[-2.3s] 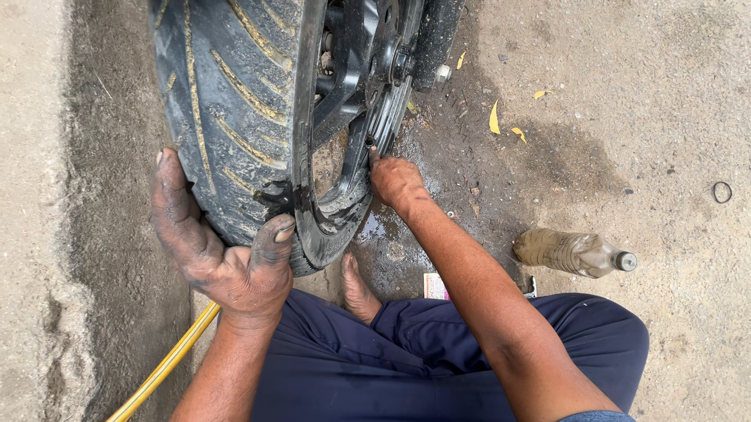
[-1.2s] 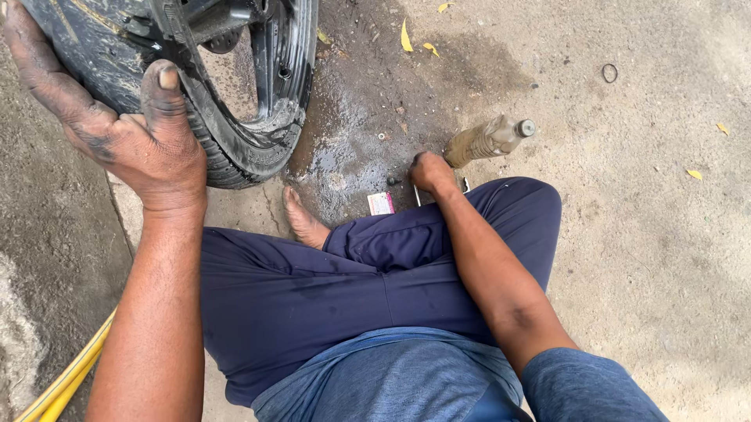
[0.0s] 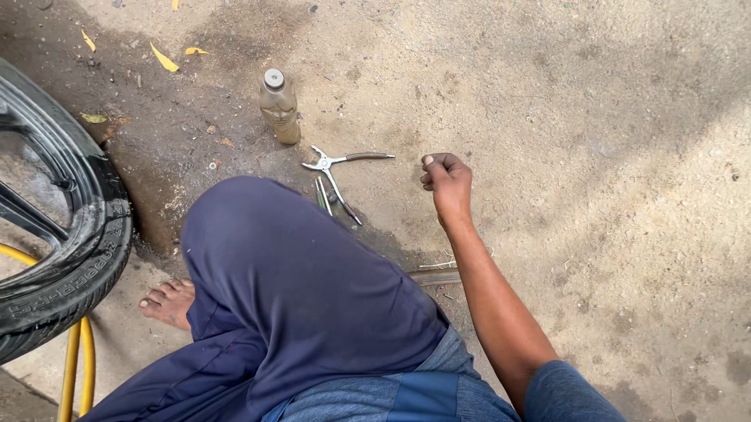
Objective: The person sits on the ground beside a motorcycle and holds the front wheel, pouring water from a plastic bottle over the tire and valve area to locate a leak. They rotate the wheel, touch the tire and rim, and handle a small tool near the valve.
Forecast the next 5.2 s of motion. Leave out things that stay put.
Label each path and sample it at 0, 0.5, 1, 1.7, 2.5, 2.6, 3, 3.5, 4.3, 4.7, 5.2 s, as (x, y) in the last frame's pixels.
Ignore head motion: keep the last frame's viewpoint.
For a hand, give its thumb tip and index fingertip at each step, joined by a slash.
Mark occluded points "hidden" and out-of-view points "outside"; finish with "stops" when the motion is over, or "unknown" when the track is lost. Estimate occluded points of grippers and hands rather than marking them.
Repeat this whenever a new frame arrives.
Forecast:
small green-handled tool: (322, 197) (322, 197) hidden hidden hidden hidden (344, 69) (19, 136) hidden hidden hidden
right hand: (428, 158)/(424, 161) (344, 220)/(346, 213) (359, 193)/(361, 183) (406, 150)/(410, 142) (411, 131)/(415, 120) (404, 124)/(408, 112) (364, 70)/(369, 18) (54, 137)/(51, 126) (47, 140)/(43, 130) (64, 132)/(59, 128) (54, 130)/(43, 127)

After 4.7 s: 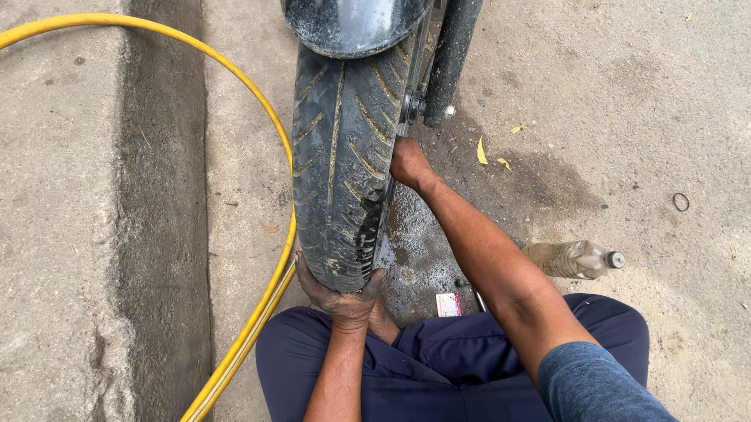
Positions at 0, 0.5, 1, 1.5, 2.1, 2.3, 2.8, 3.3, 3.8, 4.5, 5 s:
motorcycle front wheel: (352, 150) (351, 151) (354, 151) (346, 164) (361, 149) (358, 141) (349, 129) (353, 133) (356, 137) (434, 140) (431, 136)
plastic water bottle: (570, 260) (570, 260) (570, 260) (570, 260) (570, 260) (570, 260) (570, 260) (595, 246) (719, 210) outside outside
small green-handled tool: hidden hidden hidden hidden (420, 143) (437, 235) (452, 257) stops
left hand: (383, 271)/(302, 258) (384, 271)/(304, 258) (384, 272)/(305, 256) (380, 272)/(301, 256) (385, 268)/(304, 254) (385, 267)/(304, 251) (382, 260)/(295, 240) (359, 273)/(327, 215) (366, 273)/(337, 217) (454, 283)/(401, 229) (449, 277)/(390, 222)
right hand: (395, 154)/(390, 148) (394, 151)/(387, 142) (388, 150)/(384, 150) (382, 151)/(393, 152) (406, 148)/(416, 155) (426, 228)/(443, 234) (519, 273)/(524, 240) (573, 247)/(578, 238) (738, 206)/(694, 186) (723, 284)/outside (691, 345)/(748, 288)

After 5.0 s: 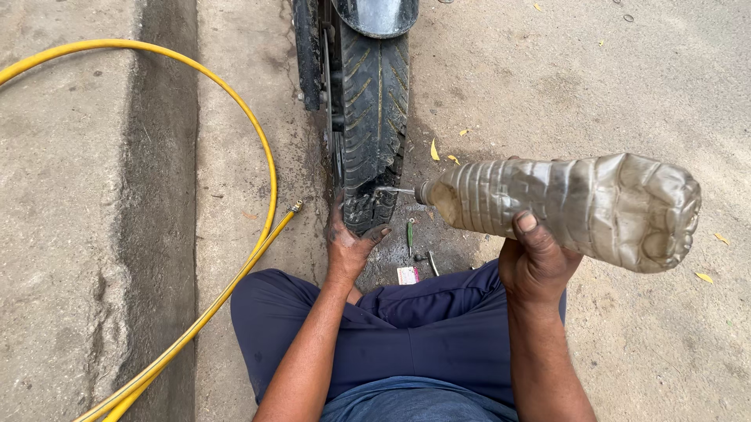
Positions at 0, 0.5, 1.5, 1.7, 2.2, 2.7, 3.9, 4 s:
motorcycle front wheel: (372, 117) (372, 118) (367, 118) (362, 119) (346, 120) (314, 111) stops
plastic water bottle: (563, 207) (553, 207) (570, 256) (560, 253) (498, 218) (466, 196) (469, 221) (470, 223)
left hand: (394, 231)/(346, 189) (378, 228)/(344, 189) (328, 182)/(345, 172) (324, 193)/(329, 161) (378, 160)/(300, 103) (316, 159)/(233, 104) (324, 160)/(240, 108) (323, 161)/(239, 105)
right hand: (528, 220)/(564, 182) (509, 223)/(540, 190) (586, 254)/(571, 234) (578, 251)/(561, 232) (503, 214)/(498, 208) (463, 190)/(472, 187) (494, 221)/(466, 210) (492, 222)/(464, 211)

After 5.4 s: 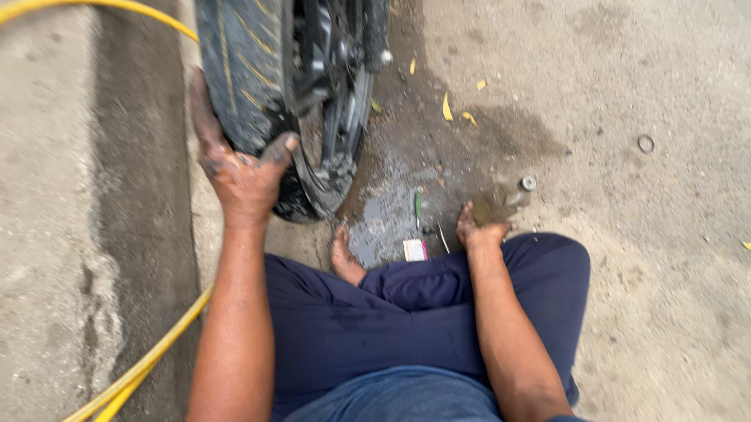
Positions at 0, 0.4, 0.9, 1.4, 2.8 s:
motorcycle front wheel: (285, 88) (278, 121) (283, 80) stops
small green-handled tool: (419, 206) (419, 206) (419, 199) (398, 142) hidden
left hand: (303, 143)/(198, 84) (294, 151)/(191, 98) (310, 143)/(204, 83) (311, 142)/(209, 87) (292, 166)/(193, 102)
right hand: (526, 220)/(479, 192) (448, 200)/(444, 206) (411, 203)/(428, 207) (389, 145)/(399, 139) (344, 116)/(344, 103)

